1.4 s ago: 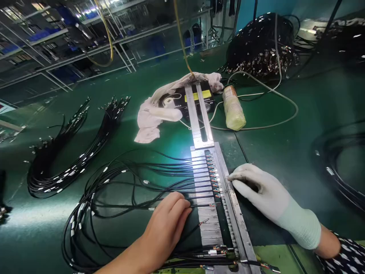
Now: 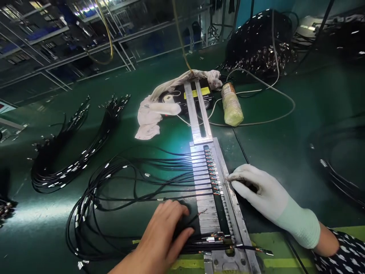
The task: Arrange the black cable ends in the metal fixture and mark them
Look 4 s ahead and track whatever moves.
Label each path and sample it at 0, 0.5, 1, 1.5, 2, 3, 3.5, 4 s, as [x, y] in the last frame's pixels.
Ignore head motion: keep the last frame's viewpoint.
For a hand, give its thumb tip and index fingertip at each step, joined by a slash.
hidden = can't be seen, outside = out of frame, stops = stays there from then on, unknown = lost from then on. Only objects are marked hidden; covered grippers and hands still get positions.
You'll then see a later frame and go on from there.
black cable: [128, 238] [126, 233] [134, 226] [138, 218] [126, 232] hidden hidden hidden
black cable: hidden hidden hidden hidden hidden [125, 248] [114, 250] [120, 241]
left hand: [188, 224]/[189, 216] [196, 207]/[203, 205] [201, 210]/[212, 200] [198, 210]/[213, 197] [205, 205]/[223, 198] [205, 235]/[208, 227] [175, 242]/[181, 232] [191, 217]/[208, 209]
right hand: [234, 180]/[229, 182] [232, 179]/[228, 182] [231, 178]/[228, 180] [232, 177]/[227, 180] [230, 177]/[226, 179] [230, 178]/[226, 180] [231, 182]/[226, 182] [235, 189]/[230, 193]

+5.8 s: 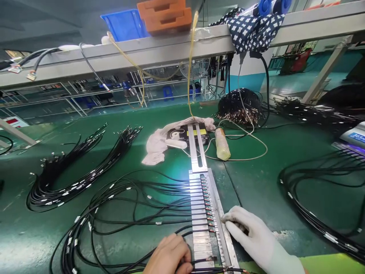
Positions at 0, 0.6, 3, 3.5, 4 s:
black cable: [128, 266] [127, 258] hidden hidden hidden
left hand: [185, 264]/[185, 267] [197, 242]/[204, 238] unknown
right hand: [227, 222]/[224, 227] [226, 220]/[222, 225] [224, 219]/[220, 217] [227, 221]/[222, 225] [226, 220]/[223, 225]

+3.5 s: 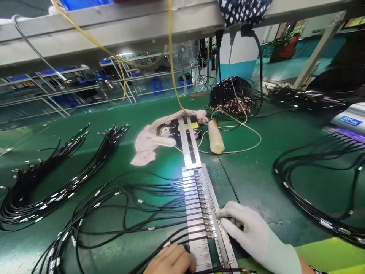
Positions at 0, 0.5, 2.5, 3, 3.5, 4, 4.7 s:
black cable: hidden hidden outside outside outside outside [119, 260]
right hand: [224, 221]/[220, 225] [224, 220]/[220, 225] [221, 197]/[216, 190] [221, 202]/[215, 200] [220, 204]/[215, 202] [222, 208]/[216, 206] [231, 230]/[223, 230]

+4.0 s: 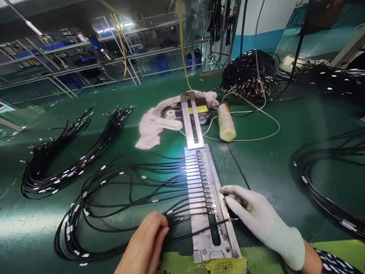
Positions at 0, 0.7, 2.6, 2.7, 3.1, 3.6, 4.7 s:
black cable: [106, 252] [122, 238] [112, 247] [110, 250] [116, 250] [126, 242] hidden
left hand: [167, 229]/[169, 235] [190, 226]/[190, 231] [180, 243]/[188, 235] [178, 239]/[182, 244] [191, 234]/[202, 232] [197, 236]/[210, 226] [183, 265]/[195, 246]
right hand: [228, 197]/[221, 195] [238, 221]/[228, 219] outside outside/[227, 260] [233, 212]/[225, 210] stops

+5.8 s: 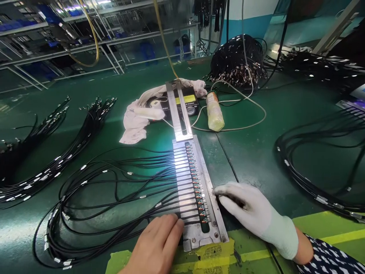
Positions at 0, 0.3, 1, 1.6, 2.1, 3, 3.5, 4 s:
black cable: [103, 250] [93, 253] [87, 261] [104, 250] [117, 239] [120, 238] [106, 246] hidden
left hand: [176, 242]/[184, 226] [173, 244]/[184, 226] [154, 256]/[168, 228] [193, 242]/[207, 222] [196, 238]/[207, 222] [190, 238]/[202, 221] [193, 249]/[200, 230] [198, 210]/[201, 206]
right hand: [223, 200]/[214, 196] [199, 257]/[190, 228] [196, 260]/[190, 226] [226, 188]/[218, 182] [225, 188]/[217, 184] [226, 189]/[218, 185] [224, 189]/[216, 186] [208, 105]/[214, 97]

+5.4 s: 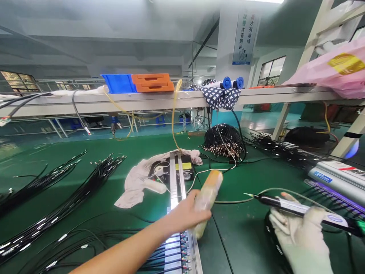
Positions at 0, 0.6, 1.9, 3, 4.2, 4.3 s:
yellowish plastic-wrapped bottle: [206, 201] [215, 181] stops
black dispensing pen with white label: [305, 212] [279, 219] [231, 216] [217, 235] stops
left hand: [212, 217]/[205, 201] outside [180, 221]/[173, 219] [178, 218]/[173, 218] stops
right hand: [311, 200]/[283, 195] [282, 209]/[258, 206] [213, 216]/[212, 212] [200, 235]/[197, 226] stops

